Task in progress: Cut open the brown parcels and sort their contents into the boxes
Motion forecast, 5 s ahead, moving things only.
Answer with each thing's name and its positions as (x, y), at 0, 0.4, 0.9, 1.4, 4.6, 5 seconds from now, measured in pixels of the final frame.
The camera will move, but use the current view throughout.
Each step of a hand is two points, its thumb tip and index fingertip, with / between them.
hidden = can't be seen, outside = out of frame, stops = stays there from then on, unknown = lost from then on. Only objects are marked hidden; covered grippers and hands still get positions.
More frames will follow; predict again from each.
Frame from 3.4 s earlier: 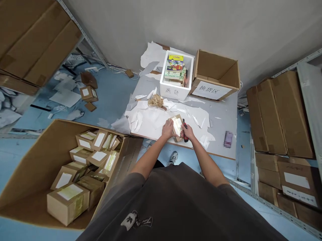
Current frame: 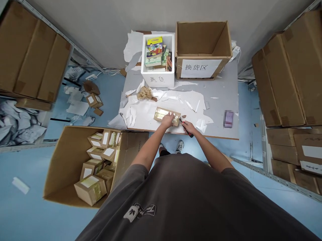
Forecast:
red and black utility knife: (187, 130) (189, 128) (189, 128) (186, 133) hidden (182, 112)
left hand: (172, 127)/(174, 115) (173, 127)/(173, 113) (172, 128)/(173, 114) (171, 127)/(173, 114) (168, 125)/(164, 117) (170, 126)/(172, 118)

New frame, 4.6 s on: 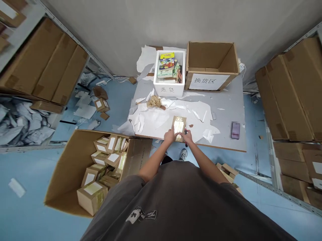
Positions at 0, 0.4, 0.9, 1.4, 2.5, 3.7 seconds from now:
red and black utility knife: hidden (191, 121) (197, 129) (201, 135) (203, 140) (201, 136)
left hand: (177, 133)/(173, 126) (179, 134)/(181, 127) (183, 137)/(186, 131) (185, 137)/(185, 129) (185, 131)/(184, 123) (185, 129)/(184, 124)

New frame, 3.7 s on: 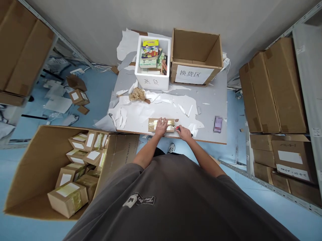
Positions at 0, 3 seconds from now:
small brown taped parcel: (162, 125) (150, 119)
left hand: (169, 125)/(168, 119) (146, 125)/(148, 124)

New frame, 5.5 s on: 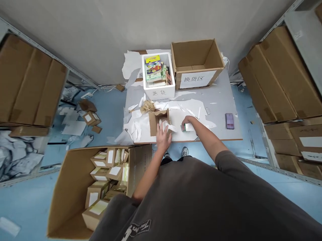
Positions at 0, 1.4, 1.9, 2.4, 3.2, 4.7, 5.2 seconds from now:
mint green tumbler: hidden hidden hidden hidden (185, 124) (190, 112) (186, 104)
left hand: (170, 134)/(168, 126) (184, 129)/(185, 121) (180, 119)/(180, 113) (184, 126)/(185, 120) (181, 120)/(182, 120) (188, 123)/(181, 106) (188, 116)/(180, 97)
right hand: (182, 127)/(185, 124) (185, 129)/(185, 119) (183, 130)/(185, 121) (186, 125)/(185, 120) (191, 124)/(189, 122) (190, 110)/(197, 103) (188, 114)/(186, 93)

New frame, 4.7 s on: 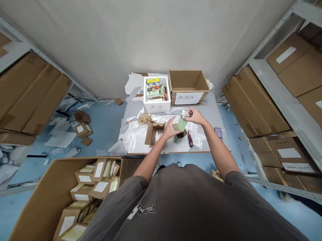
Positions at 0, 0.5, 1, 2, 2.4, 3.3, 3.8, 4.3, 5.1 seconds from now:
mint green tumbler: (183, 121) (180, 114) (181, 110) (183, 111) (183, 112) (181, 113) (181, 124) (184, 125) (180, 133)
left hand: (181, 132)/(175, 117) (182, 124)/(175, 108) (183, 124)/(175, 105) (186, 127)/(176, 105) (187, 127)/(175, 104) (185, 129)/(175, 105) (180, 115)/(182, 102) (184, 124)/(186, 114) (179, 140)/(185, 132)
right hand: (183, 119)/(188, 114) (181, 121)/(180, 106) (182, 119)/(184, 101) (180, 122)/(185, 104) (181, 122)/(188, 103) (182, 124)/(185, 106) (180, 133)/(183, 115) (188, 131)/(188, 123) (183, 133)/(186, 133)

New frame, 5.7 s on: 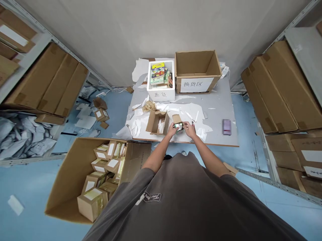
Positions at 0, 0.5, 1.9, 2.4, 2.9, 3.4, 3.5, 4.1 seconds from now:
green and white product box: (179, 127) (179, 127) (180, 128) (184, 115) (188, 79) (182, 73) stops
left hand: (180, 127)/(178, 123) (178, 130)/(179, 126) (180, 130)/(175, 124) (181, 118)/(176, 109) (185, 79)/(180, 71) (178, 56)/(170, 51) (175, 59)/(167, 52) (150, 99)/(149, 93)
right hand: (183, 127)/(182, 125) (183, 128)/(182, 124) (179, 130)/(181, 122) (180, 118)/(184, 110) (185, 80)/(189, 74) (189, 59)/(194, 52) (189, 61)/(194, 54) (169, 92)/(170, 83)

